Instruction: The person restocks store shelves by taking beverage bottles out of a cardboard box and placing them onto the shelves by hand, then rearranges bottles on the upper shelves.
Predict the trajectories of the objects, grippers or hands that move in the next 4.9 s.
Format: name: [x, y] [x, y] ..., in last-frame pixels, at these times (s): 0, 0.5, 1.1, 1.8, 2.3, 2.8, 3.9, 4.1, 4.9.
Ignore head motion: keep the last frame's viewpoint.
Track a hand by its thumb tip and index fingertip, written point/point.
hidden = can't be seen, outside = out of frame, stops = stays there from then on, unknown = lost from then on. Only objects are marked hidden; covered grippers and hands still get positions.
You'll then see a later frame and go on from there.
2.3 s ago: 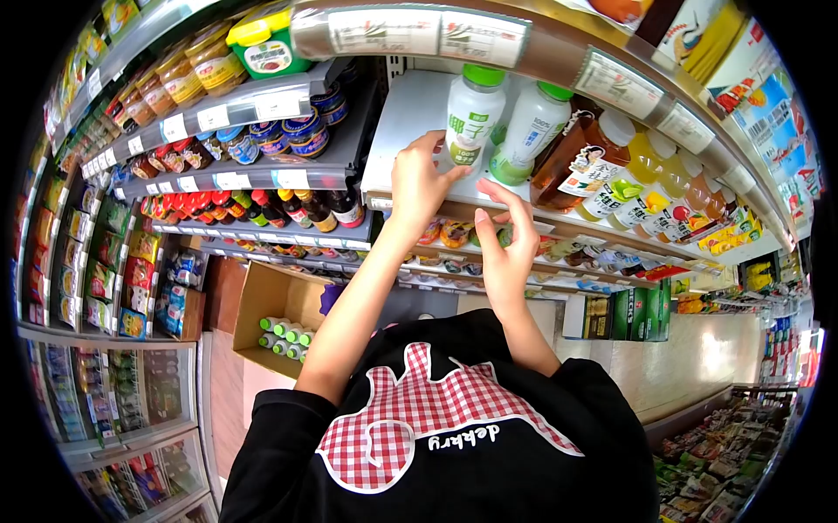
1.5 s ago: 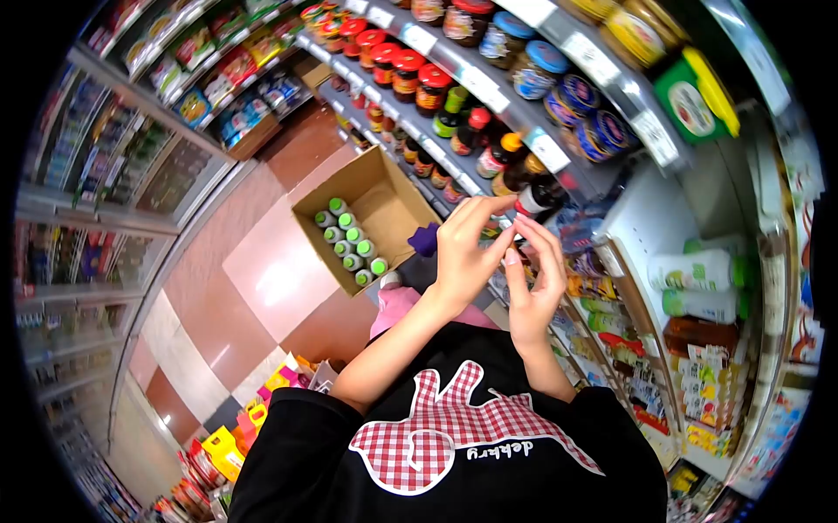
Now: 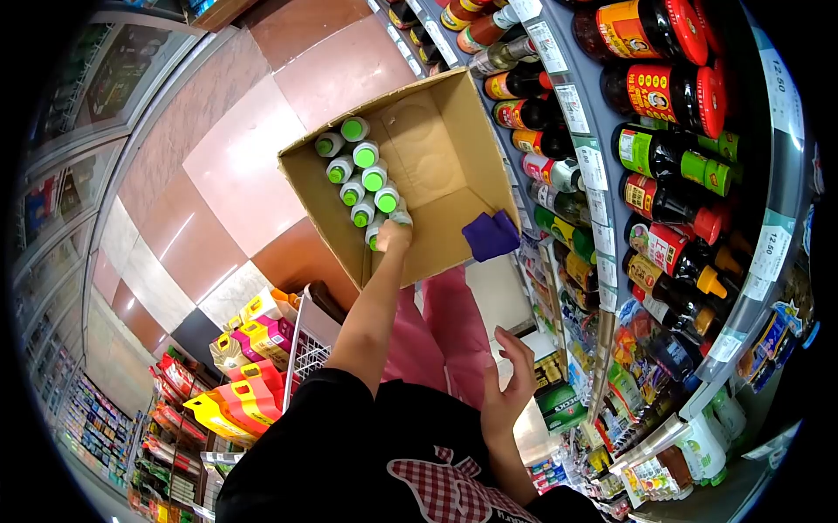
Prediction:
white coconut water bottle with green cap: [702, 446] [702, 446] [702, 446] [702, 446] [702, 446] [702, 446] [716, 435] hidden hidden
white coconut water bottle with green cap: [399, 221] [398, 220] [446, 305] hidden outside [648, 522] [688, 494] [694, 477] [697, 465]
left hand: [407, 226]/[394, 228] [400, 228]/[395, 224] [439, 331]/[445, 283] unknown
right hand: [488, 357]/[496, 334] [483, 362]/[491, 335] [511, 390]/[532, 365] outside outside [624, 518]/[643, 505] [687, 473]/[686, 476] [688, 466]/[690, 471] [685, 451]/[686, 459]

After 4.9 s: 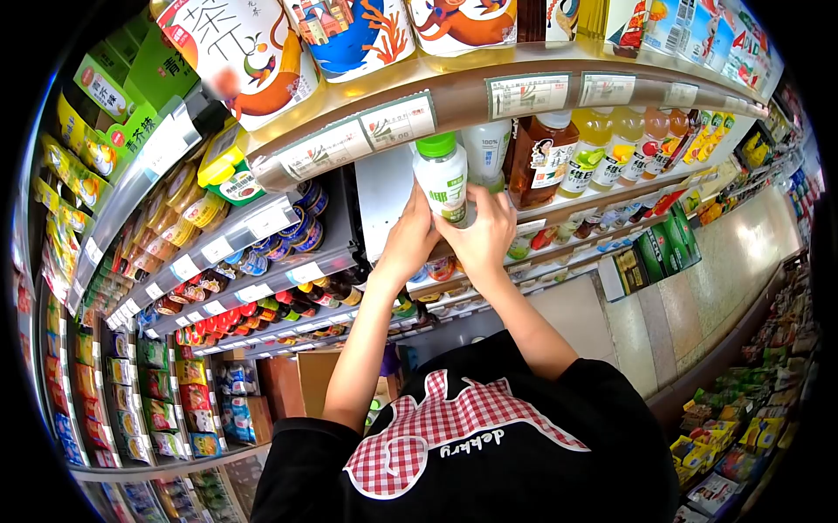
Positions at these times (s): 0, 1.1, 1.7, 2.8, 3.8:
left hand: [443, 220]/[428, 172] [439, 214]/[421, 166] [441, 239]/[405, 189] [337, 407]/[330, 404] [377, 402]/[374, 401]
right hand: [438, 213]/[462, 190] [434, 207]/[461, 181] [435, 223]/[466, 189] [312, 414]/[298, 393] [350, 427]/[343, 413]

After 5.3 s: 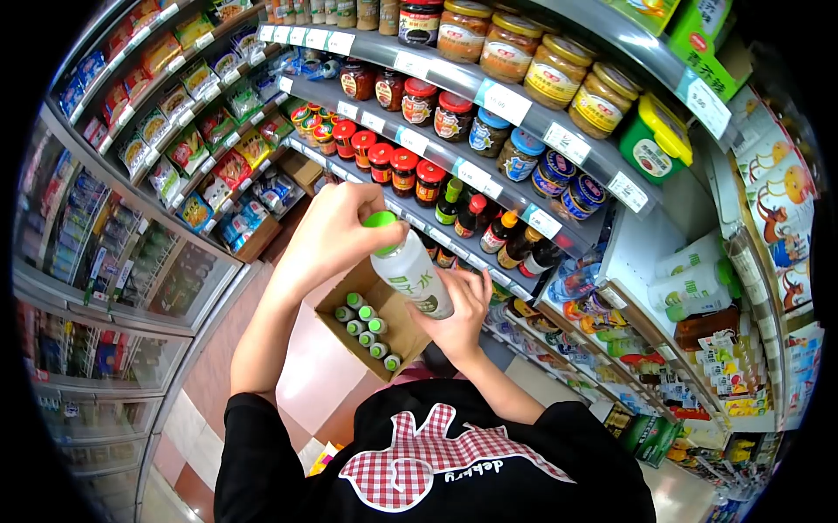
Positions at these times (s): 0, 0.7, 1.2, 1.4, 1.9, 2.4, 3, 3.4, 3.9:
white coconut water bottle with green cap: [691, 286] [691, 286] [691, 286] [691, 286] [683, 274] [684, 272] [685, 265] hidden hidden
white coconut water bottle with green cap: [409, 268] [538, 290] [668, 340] [685, 354] [684, 379] [688, 376] [705, 329] [702, 301] [696, 291]
left hand: [399, 230]/[366, 228] [564, 261]/[535, 242] [692, 348]/[690, 321] [704, 364]/[708, 334] [660, 309]/[664, 278] [665, 305]/[664, 283] [666, 289]/[665, 263] [659, 320]/[672, 293] [658, 310]/[664, 292]
right hand: [411, 304]/[433, 270] [495, 337]/[526, 303] [615, 345]/[646, 339] [636, 353]/[661, 355] [658, 378]/[673, 380] [663, 377]/[678, 378] [680, 330]/[696, 336] [675, 308]/[695, 312] [677, 300]/[695, 308]

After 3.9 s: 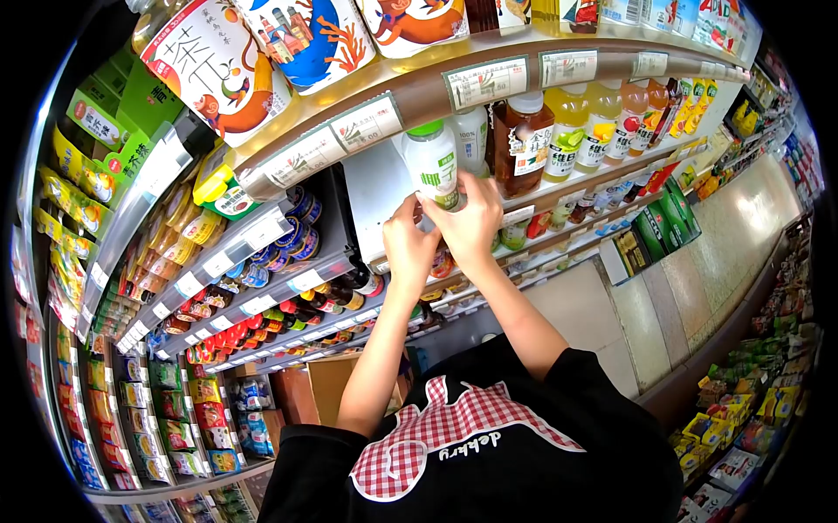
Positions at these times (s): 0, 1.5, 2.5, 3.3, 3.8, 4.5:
left hand: [436, 218]/[423, 200] [433, 214]/[418, 191] [330, 346]/[312, 337] [382, 411]/[369, 412] stops
right hand: [426, 198]/[452, 174] [416, 201]/[451, 179] [322, 352]/[323, 338] [334, 434]/[326, 424] [356, 423]/[351, 413] [350, 419]/[344, 411]

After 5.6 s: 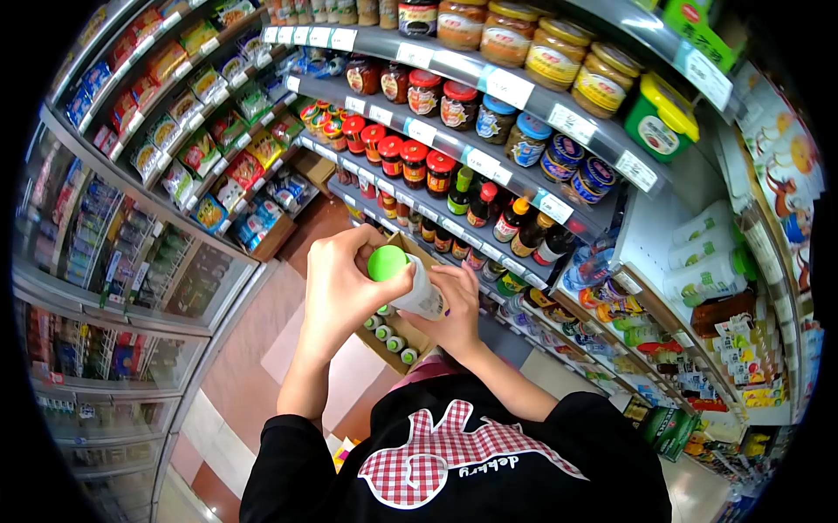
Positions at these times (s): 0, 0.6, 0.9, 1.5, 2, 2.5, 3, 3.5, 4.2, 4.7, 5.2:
white coconut water bottle with green cap: [707, 278] [707, 278] [707, 278] [707, 278] [705, 269] [701, 266] [700, 261] [701, 255] hidden hidden hidden
white coconut water bottle with green cap: [407, 282] [499, 326] [585, 285] [698, 335] [713, 353] [718, 345] [717, 331] [717, 331] [723, 288] [715, 275] [710, 269]
left hand: [408, 268]/[378, 259] [532, 291]/[507, 265] [636, 260]/[589, 236] [736, 327]/[719, 304] [683, 301]/[690, 270] [682, 300]/[685, 273] [683, 292]/[685, 267] [683, 283]/[687, 260] [676, 280]/[687, 260] [674, 293]/[682, 274] [679, 290]/[686, 274]
right hand: [405, 310]/[423, 275] [495, 366]/[473, 330] [543, 322]/[583, 287] [650, 338]/[684, 345] [690, 354]/[707, 364] [696, 346]/[712, 355] [693, 335]/[711, 343] [692, 334]/[710, 342] [702, 290]/[722, 299] [694, 277]/[715, 288] [693, 277]/[716, 286]

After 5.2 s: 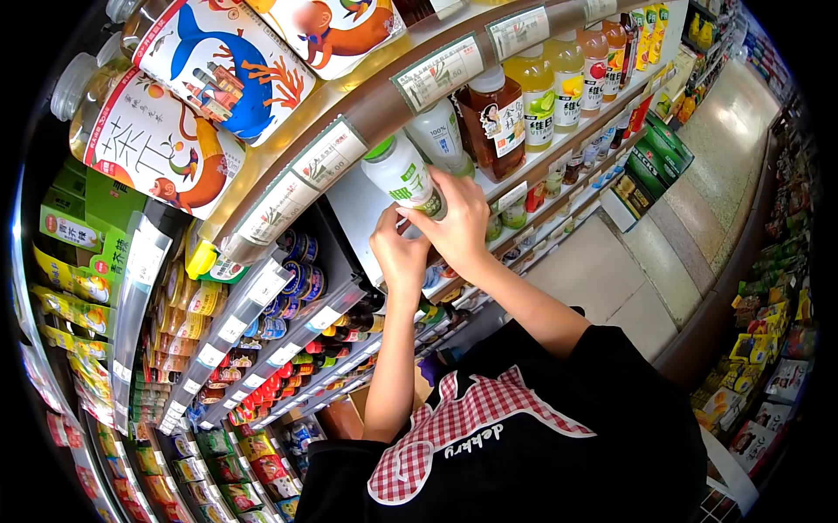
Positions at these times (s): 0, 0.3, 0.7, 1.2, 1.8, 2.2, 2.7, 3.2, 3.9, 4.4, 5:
left hand: [425, 218]/[410, 201] [420, 212]/[405, 194] [425, 214]/[411, 195] [436, 218]/[415, 200] [427, 213]/[406, 184] [418, 207]/[401, 180] [418, 213]/[394, 186] [394, 268]/[371, 250] [370, 395]/[367, 396] [417, 428]/[407, 431] [420, 421]/[410, 419]
right hand: [403, 209]/[427, 166] [400, 203]/[423, 163] [412, 205]/[437, 167] [429, 213]/[447, 180] [423, 209]/[439, 176] [416, 205]/[432, 173] [413, 207]/[431, 174] [379, 262]/[385, 247] [357, 399]/[359, 396] [390, 449]/[383, 444] [404, 435]/[399, 430]

